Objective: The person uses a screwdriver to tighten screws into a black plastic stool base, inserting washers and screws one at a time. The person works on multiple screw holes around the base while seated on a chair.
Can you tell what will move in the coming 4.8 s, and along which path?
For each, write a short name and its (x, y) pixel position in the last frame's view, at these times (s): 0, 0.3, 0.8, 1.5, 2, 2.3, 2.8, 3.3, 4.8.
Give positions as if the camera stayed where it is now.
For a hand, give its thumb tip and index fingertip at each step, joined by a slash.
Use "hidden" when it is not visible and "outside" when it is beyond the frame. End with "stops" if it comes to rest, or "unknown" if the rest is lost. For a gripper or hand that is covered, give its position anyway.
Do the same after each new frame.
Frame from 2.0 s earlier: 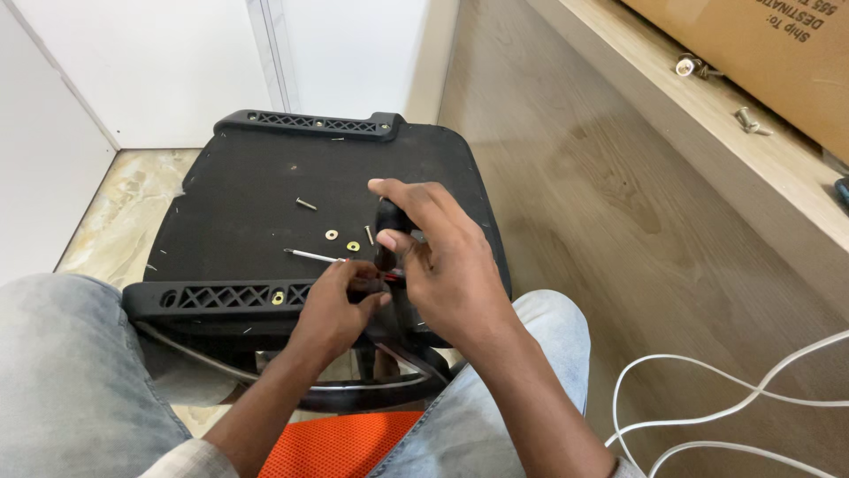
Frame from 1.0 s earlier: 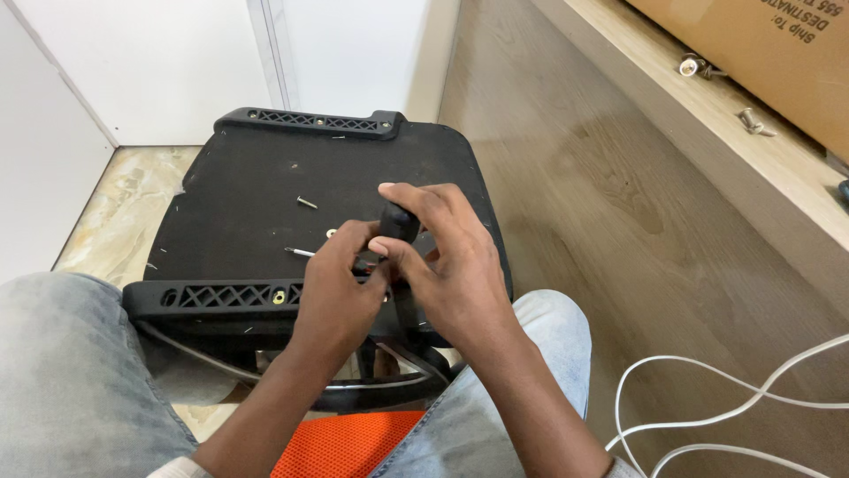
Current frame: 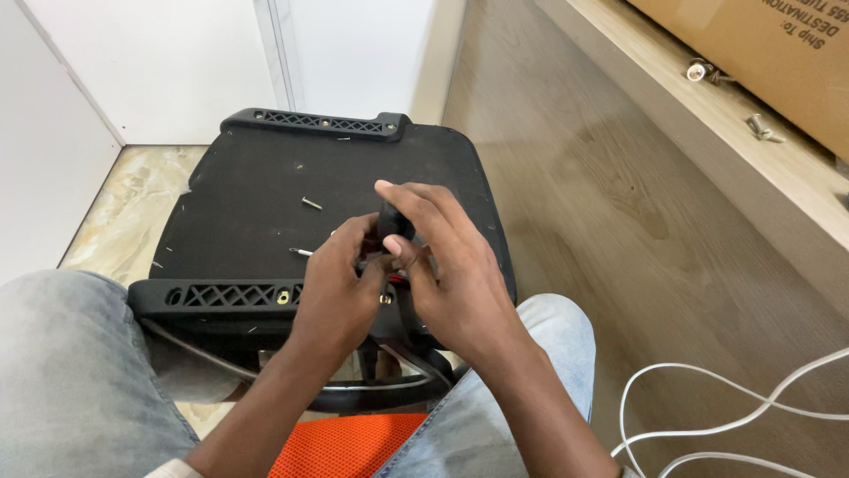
black-handled flathead screwdriver: (391, 230) (392, 234) (388, 236) (390, 231) (393, 238) (394, 240) (393, 237) (376, 242) (388, 242)
left hand: (393, 255)/(388, 223) (392, 263)/(391, 234) (384, 259)/(390, 232) (388, 255)/(389, 229) (396, 257)/(395, 239) (389, 260)/(381, 220) (391, 260)/(383, 224) (383, 265)/(379, 244) (394, 264)/(386, 220)
right hand: (389, 247)/(383, 187) (374, 245)/(383, 194) (380, 251)/(372, 196) (383, 245)/(381, 191) (379, 254)/(389, 190) (380, 254)/(387, 196) (382, 249)/(387, 200) (363, 256)/(359, 200) (381, 255)/(379, 202)

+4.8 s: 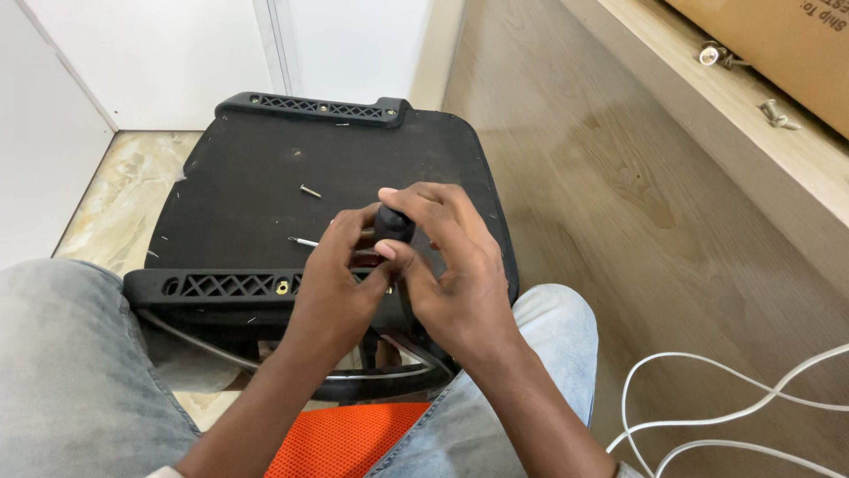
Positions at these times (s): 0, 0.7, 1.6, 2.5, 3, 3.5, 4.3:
left hand: (398, 256)/(390, 211) (386, 259)/(384, 230) (391, 257)/(395, 224) (381, 250)/(388, 211) (392, 254)/(389, 215) stops

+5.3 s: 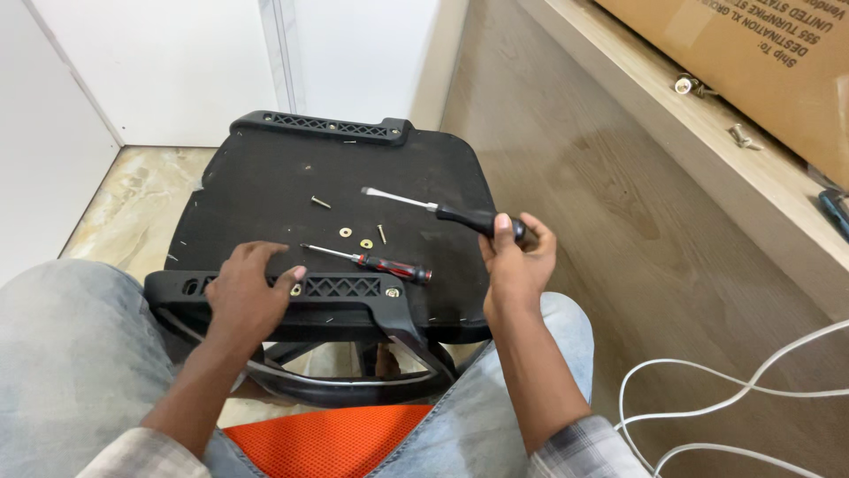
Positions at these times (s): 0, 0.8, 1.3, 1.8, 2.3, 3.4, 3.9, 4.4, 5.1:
black-handled flathead screwdriver: (448, 212) (413, 256) (411, 263) (411, 263) (411, 263) (411, 263) (411, 263) hidden hidden
red and black screwdriver: (371, 262) (371, 262) (377, 251) (422, 226) (460, 245) (427, 256) (416, 250) (401, 234) (402, 237)
left hand: (299, 273)/(280, 251) (327, 303)/(314, 282) (330, 319)/(310, 273) (336, 322)/(325, 278) (365, 302)/(365, 272) (400, 300)/(396, 290) (395, 299)/(389, 290) (408, 239)/(411, 215) (402, 244)/(403, 213)
right hand: (502, 219)/(522, 215) (442, 260)/(448, 247) (413, 276)/(416, 251) (468, 200)/(474, 177) (493, 203)/(515, 169) (438, 219)/(453, 184) (421, 223)/(425, 186) (409, 231)/(396, 178) (408, 234)/(392, 176)

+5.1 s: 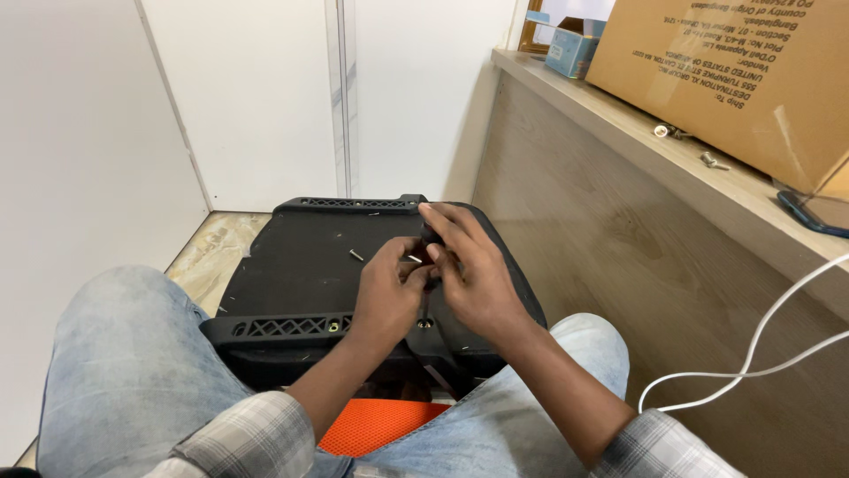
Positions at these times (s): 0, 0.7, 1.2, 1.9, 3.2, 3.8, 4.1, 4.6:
left hand: (429, 264)/(430, 241) (431, 268)/(424, 245) (426, 269)/(423, 243) (425, 266)/(424, 239) (427, 270)/(421, 248) (427, 270)/(419, 243) (424, 269)/(417, 244) (427, 278)/(422, 256)
right hand: (432, 248)/(422, 204) (427, 252)/(416, 209) (426, 254)/(421, 208) (429, 253)/(419, 207) (415, 263)/(414, 226) (420, 259)/(411, 213) (423, 257)/(415, 210) (419, 265)/(419, 219)

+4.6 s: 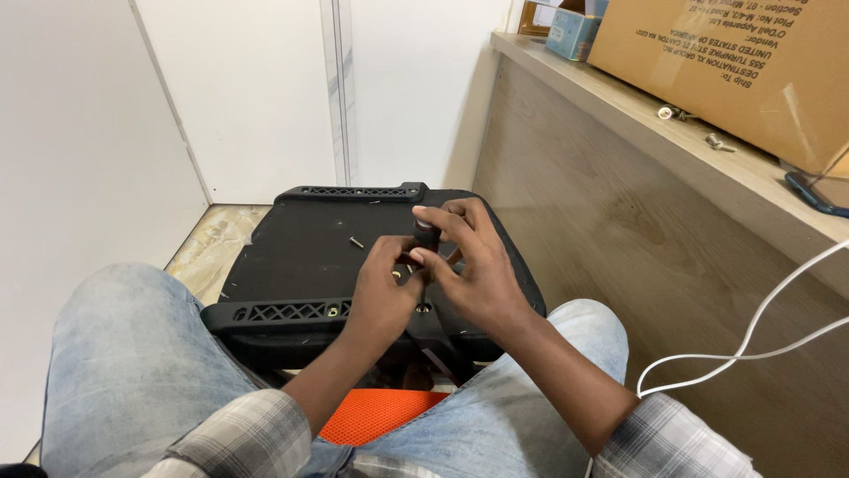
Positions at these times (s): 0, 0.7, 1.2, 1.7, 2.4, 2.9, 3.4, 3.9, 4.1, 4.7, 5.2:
left hand: (427, 270)/(421, 247) (434, 274)/(425, 245) (425, 263)/(417, 236) (421, 258)/(414, 236) (420, 254)/(418, 232) (425, 269)/(418, 245) (420, 267)/(414, 251) (415, 264)/(421, 241) (422, 267)/(417, 246) (426, 270)/(418, 244) (419, 269)/(417, 248)
right hand: (418, 256)/(417, 210) (421, 254)/(422, 210) (415, 254)/(408, 208) (438, 251)/(412, 199) (422, 247)/(410, 201) (415, 259)/(414, 211) (414, 257)/(410, 210) (422, 250)/(410, 202) (415, 257)/(411, 209) (417, 254)/(404, 209) (413, 263)/(406, 213)

